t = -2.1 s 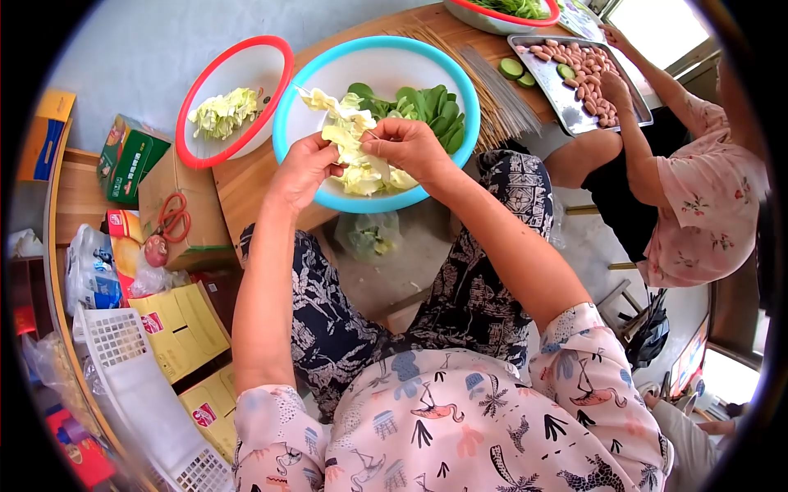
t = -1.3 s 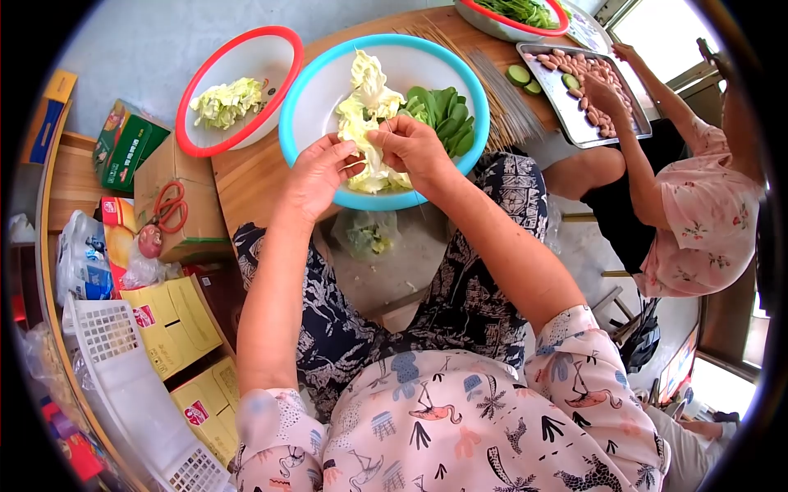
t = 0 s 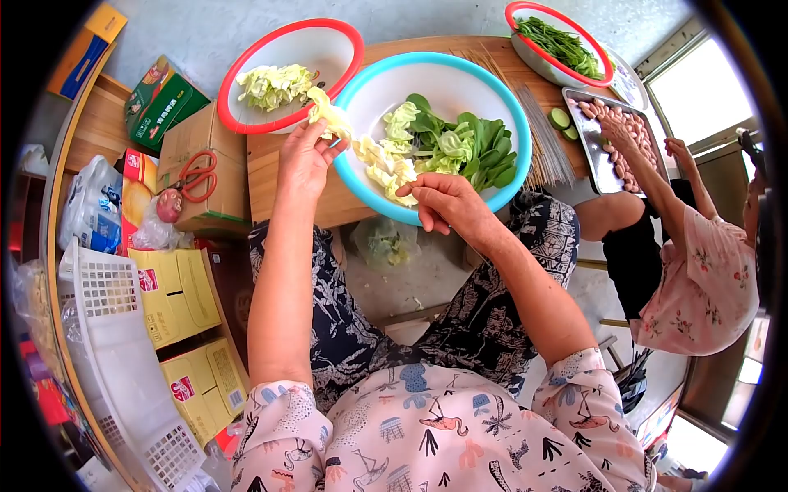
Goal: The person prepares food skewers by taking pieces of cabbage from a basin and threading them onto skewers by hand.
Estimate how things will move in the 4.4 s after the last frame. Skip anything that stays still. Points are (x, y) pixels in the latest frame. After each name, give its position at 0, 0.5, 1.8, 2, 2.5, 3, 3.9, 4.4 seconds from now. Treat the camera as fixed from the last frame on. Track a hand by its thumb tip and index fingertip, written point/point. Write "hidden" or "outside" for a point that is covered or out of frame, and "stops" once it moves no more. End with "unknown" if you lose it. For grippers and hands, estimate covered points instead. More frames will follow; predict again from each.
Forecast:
skewer of cabbage leaves: (336, 127) (336, 125) (359, 132) (358, 133) (353, 136) (353, 141) (358, 142) (363, 143)
left hand: (323, 120)/(324, 112) (325, 120)/(328, 112) (344, 123)/(349, 122) (338, 120)/(345, 119) stops
right hand: (419, 191)/(403, 198) (419, 189)/(404, 198) (414, 185)/(399, 192) (410, 184)/(399, 193) (409, 183)/(393, 189) (412, 185)/(396, 186) (412, 183)/(399, 189) (404, 182)/(393, 191)

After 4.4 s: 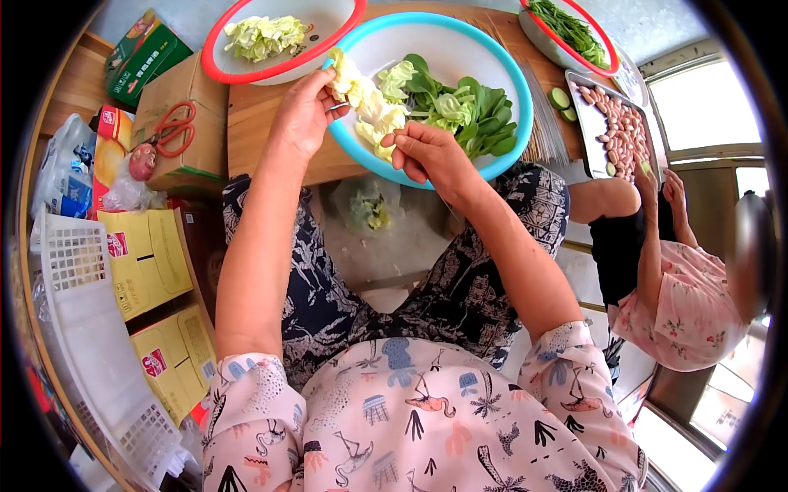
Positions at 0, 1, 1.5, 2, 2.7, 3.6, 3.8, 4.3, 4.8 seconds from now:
skewer of cabbage leaves: (358, 93) (347, 87) (415, 53) (389, 32) (260, 28) (270, 31) stops
left hand: (328, 70)/(337, 71) (314, 63)/(328, 65) (417, 156)/(418, 158) (402, 156)/(401, 154) (261, 51)/(260, 51) (307, 93)/(304, 88) (325, 111)/(324, 107) (332, 117)/(330, 114) (338, 121)/(335, 117)
right hand: (401, 138)/(388, 147) (401, 136)/(390, 141) (433, 100)/(428, 103) (455, 105)/(441, 99) (426, 109)/(413, 110) (504, 111)/(483, 109) (583, 147)/(570, 141) (559, 180)/(554, 180) (553, 166)/(548, 170)

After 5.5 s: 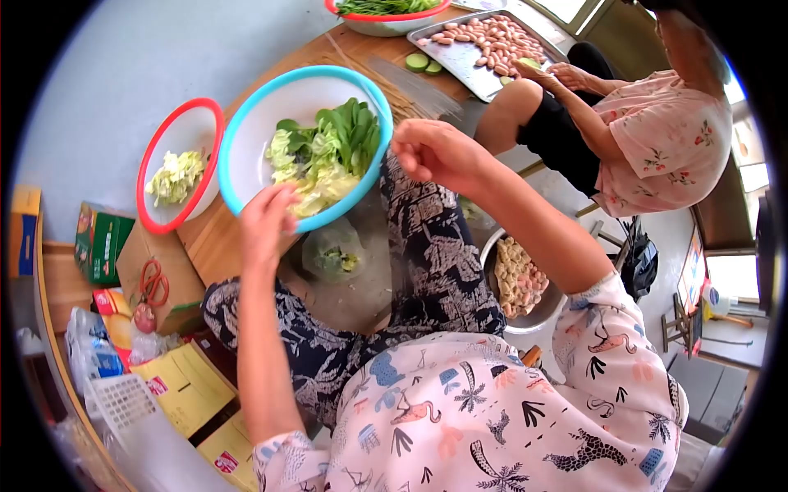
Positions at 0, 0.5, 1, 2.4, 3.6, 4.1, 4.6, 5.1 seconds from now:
thin metal skewer: (379, 108) (326, 139) (248, 216) (267, 225) (262, 151) (327, 121) (332, 123) (317, 154)
pale cabbage leaf: hidden hidden hidden hidden hidden hidden (328, 182) (264, 156)
left hand: (284, 189)/(293, 186) (315, 140)/(329, 134) (252, 220)/(261, 214) (281, 243)/(288, 239) (303, 210)/(314, 206) (319, 186)/(319, 177) (327, 195)/(326, 186) (254, 184)/(252, 175)
right hand: (400, 129)/(398, 145) (380, 171)/(387, 188) (463, 241)/(457, 237) (486, 236)/(480, 233) (269, 158)/(262, 167) (319, 91)/(309, 98) (324, 99)/(314, 105) (296, 131)/(297, 140)

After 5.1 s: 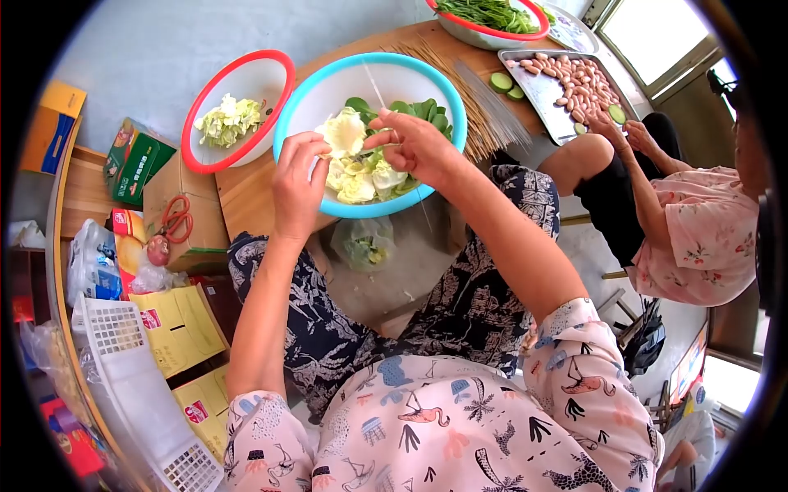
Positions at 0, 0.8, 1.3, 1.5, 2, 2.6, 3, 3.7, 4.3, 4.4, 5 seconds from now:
thin metal skewer: (398, 148) (368, 148) (360, 158) (366, 158) (366, 200) (360, 204) stops
pale cabbage leaf: (343, 132) (328, 143) (324, 159) (326, 151) (286, 159) (277, 156) stops
left hand: (324, 157)/(326, 148) (324, 158)/(330, 143) (301, 157)/(312, 152) (314, 160)/(321, 151) (283, 166)/(281, 160) (272, 165)/(271, 158) (274, 166)/(270, 157) (279, 164)/(272, 153) (278, 164)/(272, 155) (278, 165)/(273, 155) (281, 164)/(279, 156)
right hand: (384, 117)/(381, 127) (348, 150)/(356, 150) (343, 152)/(351, 157) (346, 150)/(353, 154) (347, 178)/(333, 189) unknown

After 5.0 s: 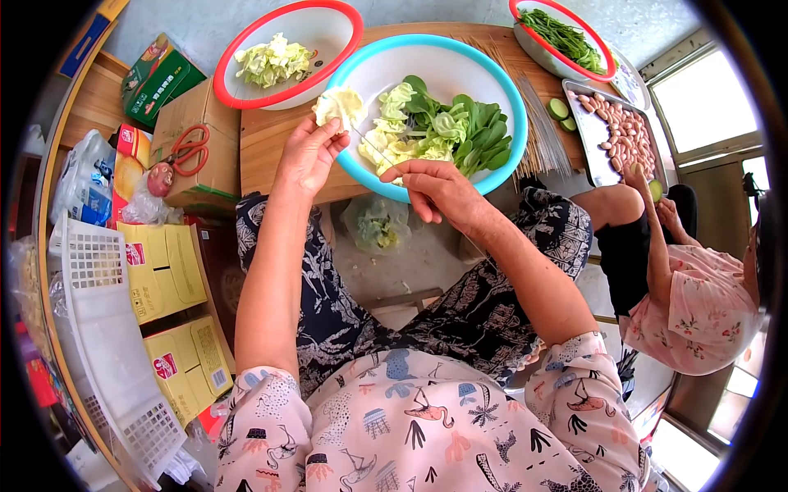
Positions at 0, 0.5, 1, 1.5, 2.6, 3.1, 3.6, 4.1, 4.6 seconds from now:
thin metal skewer: (414, 188) (414, 189) (415, 190) (417, 190) (424, 204) (425, 198) (418, 198) (423, 199) (426, 201)
pale cabbage leaf: (339, 107) (337, 112) (340, 116) (342, 116) (359, 124) (360, 122) (360, 124) (363, 126) (359, 121)
left hand: (336, 120)/(334, 110) (335, 124)/(335, 119) (338, 128)/(340, 124) (341, 128)/(343, 123) (353, 128)/(347, 120) (355, 127)/(351, 118) (355, 127)/(352, 120) (361, 132)/(358, 122) (355, 127)/(352, 117)
right hand: (408, 177)/(387, 184) (409, 179)/(388, 184) (409, 179)/(388, 183) (408, 178)/(388, 182) (401, 176)/(378, 177) (404, 169)/(378, 171) (393, 171)/(375, 169) (391, 165)/(382, 153) (393, 163)/(378, 148)

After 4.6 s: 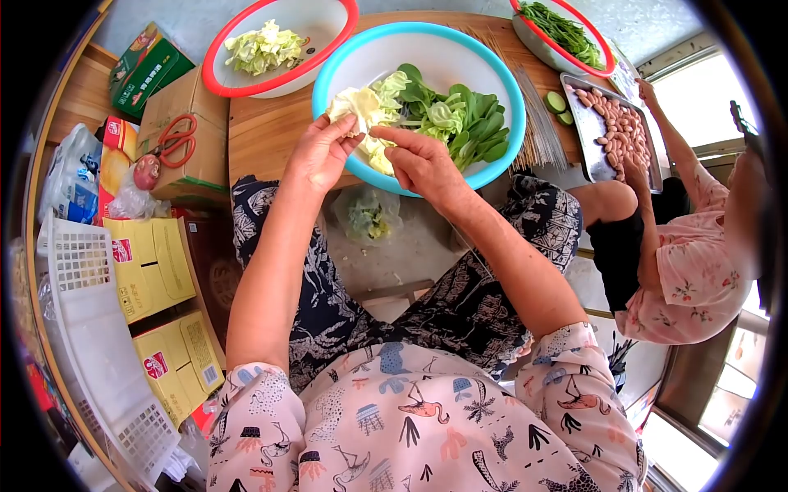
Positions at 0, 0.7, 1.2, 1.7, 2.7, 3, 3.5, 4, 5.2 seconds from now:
thin metal skewer: (424, 192) (424, 195) (425, 194) (422, 192) (407, 183) (405, 182) (391, 170) (406, 161) (495, 130)
pale cabbage leaf: (355, 108) (360, 112) (365, 113) (363, 119) (362, 120) (361, 120) (342, 111) (366, 117) (487, 53)
left hand: (350, 115)/(347, 104) (357, 118)/(351, 111) (360, 118)/(355, 110) (345, 100)/(347, 104) (336, 106)/(345, 106) (335, 107)/(344, 107) (321, 102)/(326, 102) (335, 104)/(344, 106) (405, 125)/(405, 118)
right hand: (390, 153)/(374, 137) (391, 156)/(378, 143) (390, 148)/(381, 139) (387, 152)/(382, 146) (385, 153)/(378, 145) (382, 150)/(378, 145) (383, 149)/(378, 154) (397, 144)/(389, 148) (490, 97)/(483, 101)

